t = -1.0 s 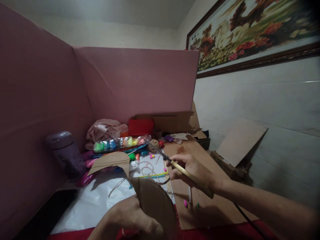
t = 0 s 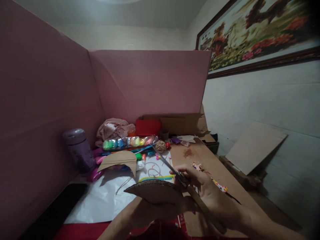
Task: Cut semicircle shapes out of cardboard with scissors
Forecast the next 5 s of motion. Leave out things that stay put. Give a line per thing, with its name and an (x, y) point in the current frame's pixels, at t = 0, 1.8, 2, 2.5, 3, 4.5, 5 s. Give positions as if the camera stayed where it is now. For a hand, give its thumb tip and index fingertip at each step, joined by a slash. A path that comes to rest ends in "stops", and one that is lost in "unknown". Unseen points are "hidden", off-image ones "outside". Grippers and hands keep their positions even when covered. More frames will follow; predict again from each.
brass-handled scissors: (187, 187) (183, 181) (183, 180) (177, 190) (183, 195) (176, 171) (188, 172)
cardboard semicircle piece: (157, 193) hidden (157, 180) (155, 180) (152, 184) (153, 174) (180, 195)
right hand: (179, 205)/(172, 175) (169, 190)/(171, 170) (166, 191)/(174, 171) (158, 194)/(168, 180) (176, 219)/(176, 192) (165, 175)/(166, 164) (190, 184)/(178, 170)

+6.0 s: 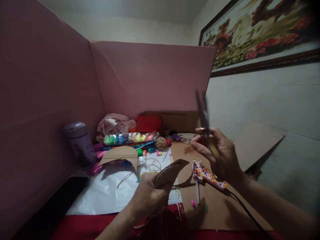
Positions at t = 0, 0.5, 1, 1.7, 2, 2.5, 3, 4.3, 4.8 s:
brass-handled scissors: (209, 138) (194, 180) (185, 178) (182, 172) (192, 197) (178, 195) (176, 192) stops
cardboard semicircle piece: (169, 174) (162, 172) (152, 168) (145, 161) (138, 156) (140, 159) stops
thin curved cardboard strip: (185, 183) (175, 185) (179, 184) (185, 181) (188, 180) stops
left hand: (173, 185)/(167, 192) (166, 174)/(164, 177) (150, 161)/(150, 159) (143, 156)/(141, 151) (136, 153)/(133, 148) (139, 155)/(136, 150) stops
right hand: (192, 144)/(196, 133) (182, 182)/(186, 171) (173, 181)/(176, 172) (169, 173)/(173, 166) (187, 210)/(187, 204) (171, 209)/(172, 200) (167, 207)/(173, 201) (165, 208)/(170, 205) (166, 203)/(167, 204)

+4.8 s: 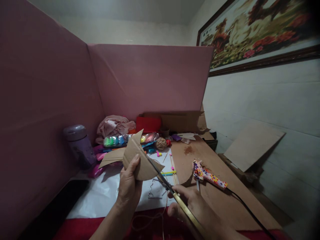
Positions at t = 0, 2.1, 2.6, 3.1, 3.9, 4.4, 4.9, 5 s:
brass-handled scissors: (174, 194) (172, 190) (173, 184) (173, 183) (173, 181) (173, 179) (181, 186) (184, 178)
cardboard semicircle piece: (139, 161) (146, 165) (149, 168) (150, 169) (151, 170) (152, 170) (142, 162) (145, 163)
left hand: (139, 157)/(137, 151) (146, 160)/(144, 155) (148, 162)/(146, 156) (150, 163)/(147, 158) (150, 163)/(147, 158) (152, 164)/(151, 161) (141, 158)/(140, 153) (143, 158)/(143, 154)
right hand: (167, 204)/(168, 205) (167, 195)/(168, 204) (169, 183)/(167, 195) (165, 180)/(165, 195) unknown

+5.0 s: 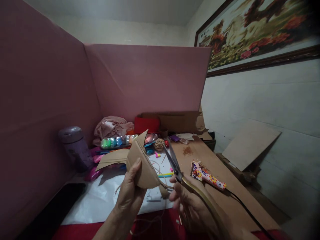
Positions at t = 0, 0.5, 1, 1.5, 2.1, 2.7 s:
brass-handled scissors: (182, 181) (178, 174) (180, 178) (188, 201) (185, 198) (183, 197)
cardboard semicircle piece: (142, 165) (150, 173) (150, 177) (152, 179) (152, 179) (154, 182)
left hand: (141, 161)/(141, 156) (147, 163)/(148, 158) (153, 169)/(152, 163) (150, 169)/(147, 155) (150, 169)/(146, 154) (152, 172)/(149, 157)
right hand: (175, 183)/(171, 185) (166, 186)/(166, 170) (166, 189)/(169, 174) (183, 227)/(185, 211) (184, 230)/(179, 205) (183, 220)/(183, 209)

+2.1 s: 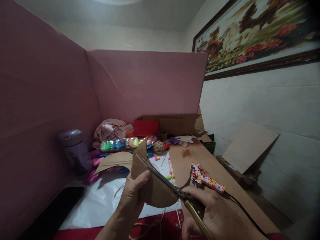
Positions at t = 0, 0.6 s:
right hand: (183, 233)/(179, 208) (183, 222)/(182, 211)

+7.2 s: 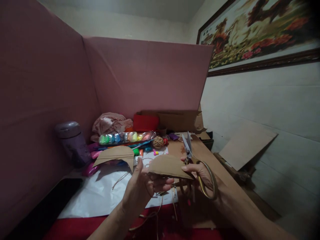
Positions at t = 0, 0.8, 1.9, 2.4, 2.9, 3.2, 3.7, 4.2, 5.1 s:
brass-handled scissors: (194, 163) (182, 167) (174, 199) (168, 193) (168, 192) (167, 192) (167, 193) (169, 195) (171, 193)
cardboard semicircle piece: (169, 167) (153, 171) (133, 165) (130, 167) (129, 167) (129, 167) (128, 167) (129, 167) (134, 165)
left hand: (145, 158)/(166, 165) (157, 170)/(163, 172) (141, 159)/(139, 160) (139, 160)/(138, 160) (139, 159)/(136, 159) (139, 159)/(137, 159) (139, 160)/(135, 157) (139, 161)/(136, 160) (143, 162)/(140, 160)
right hand: (185, 169)/(183, 167) (169, 171)/(172, 161) (172, 204)/(159, 205) (163, 197)/(157, 201) (163, 197)/(157, 197) (162, 196)/(159, 199) (158, 203)/(159, 200) (158, 212)/(160, 204) (168, 206)/(161, 204)

